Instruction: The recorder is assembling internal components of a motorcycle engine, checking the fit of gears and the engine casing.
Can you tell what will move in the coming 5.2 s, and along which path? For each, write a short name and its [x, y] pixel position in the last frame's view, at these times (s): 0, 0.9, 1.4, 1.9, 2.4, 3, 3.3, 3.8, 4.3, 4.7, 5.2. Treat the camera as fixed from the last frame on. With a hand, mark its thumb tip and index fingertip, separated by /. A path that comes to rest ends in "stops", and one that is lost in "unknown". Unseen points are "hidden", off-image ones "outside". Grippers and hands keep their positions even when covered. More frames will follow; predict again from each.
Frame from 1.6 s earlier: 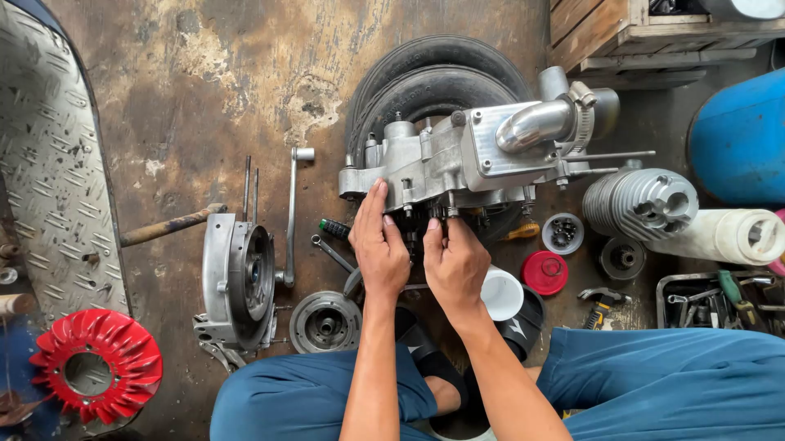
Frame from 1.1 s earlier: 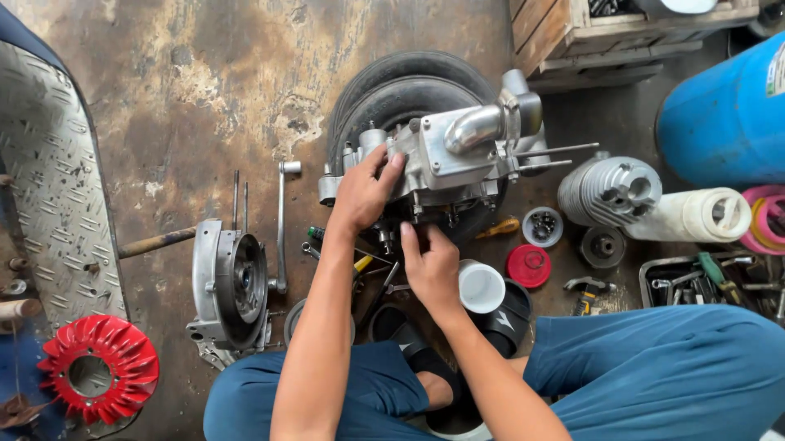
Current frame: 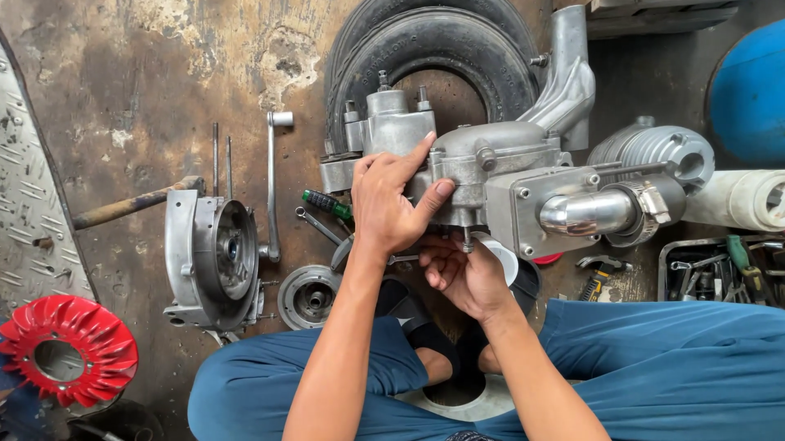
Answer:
silver engine casing with chrome intake pipe: [472, 172] [469, 175] [476, 184] [491, 195] [498, 195] [478, 170] [483, 181] [485, 175] [496, 178] stops
left hand: [454, 190]/[432, 135] [450, 193]/[431, 139] [454, 203]/[435, 148] [459, 223]/[441, 166] [461, 211]/[449, 162] [445, 182]/[433, 146] [451, 194]/[436, 154] [449, 192]/[434, 149] [460, 196]/[441, 150] stops
right hand: [462, 232]/[427, 238] [456, 227]/[439, 246] [453, 237]/[438, 255] [465, 262]/[441, 272] [468, 262]/[456, 264] [499, 259]/[495, 246] [516, 232]/[481, 238] [506, 231]/[492, 243] [506, 223]/[499, 237] [508, 223]/[484, 235] [500, 226]/[483, 230]

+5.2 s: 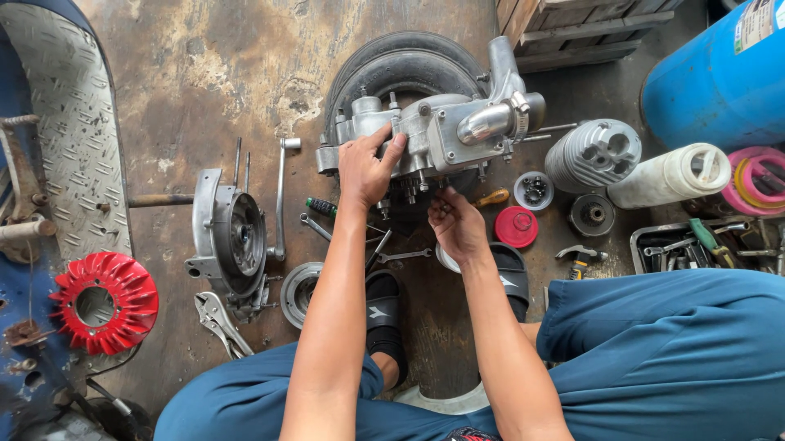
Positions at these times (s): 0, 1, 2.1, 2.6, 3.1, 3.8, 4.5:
right hand: [452, 189]/[440, 194] [458, 184]/[443, 193] [460, 185]/[456, 191] [451, 185]/[451, 189] [459, 183]/[453, 195] stops

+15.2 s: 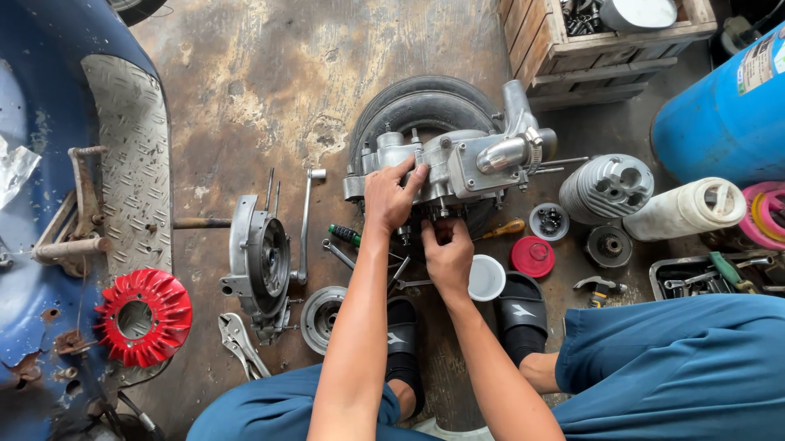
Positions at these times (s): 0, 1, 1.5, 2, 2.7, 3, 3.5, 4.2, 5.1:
right hand: [426, 223]/[435, 230] [437, 218]/[433, 230] [442, 217]/[439, 226] [430, 221]/[440, 226] [440, 218]/[433, 231] [437, 217]/[437, 228] [442, 218]/[433, 227] [435, 216]/[434, 228] [437, 215]/[433, 231]

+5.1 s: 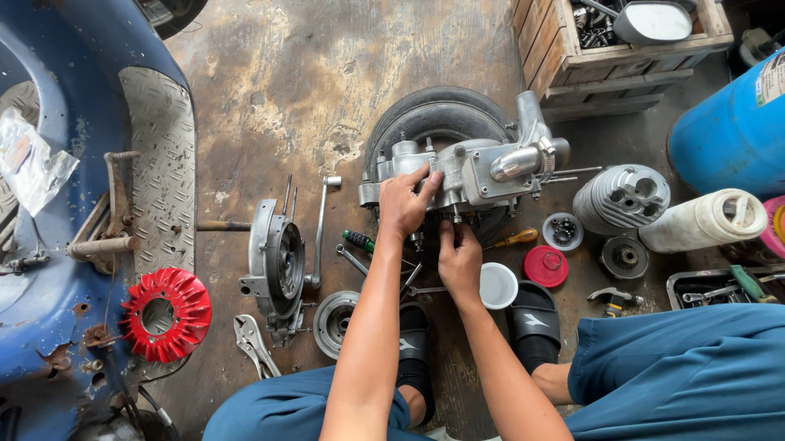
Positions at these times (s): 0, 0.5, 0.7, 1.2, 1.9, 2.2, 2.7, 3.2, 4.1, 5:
right hand: [447, 221]/[443, 236] [446, 221]/[441, 237] [448, 221]/[440, 235] [446, 224]/[437, 239] [444, 221]/[447, 229] [446, 221]/[444, 231] [442, 222]/[444, 230] [440, 225]/[444, 232] [446, 223]/[448, 230] [462, 225]/[462, 225]

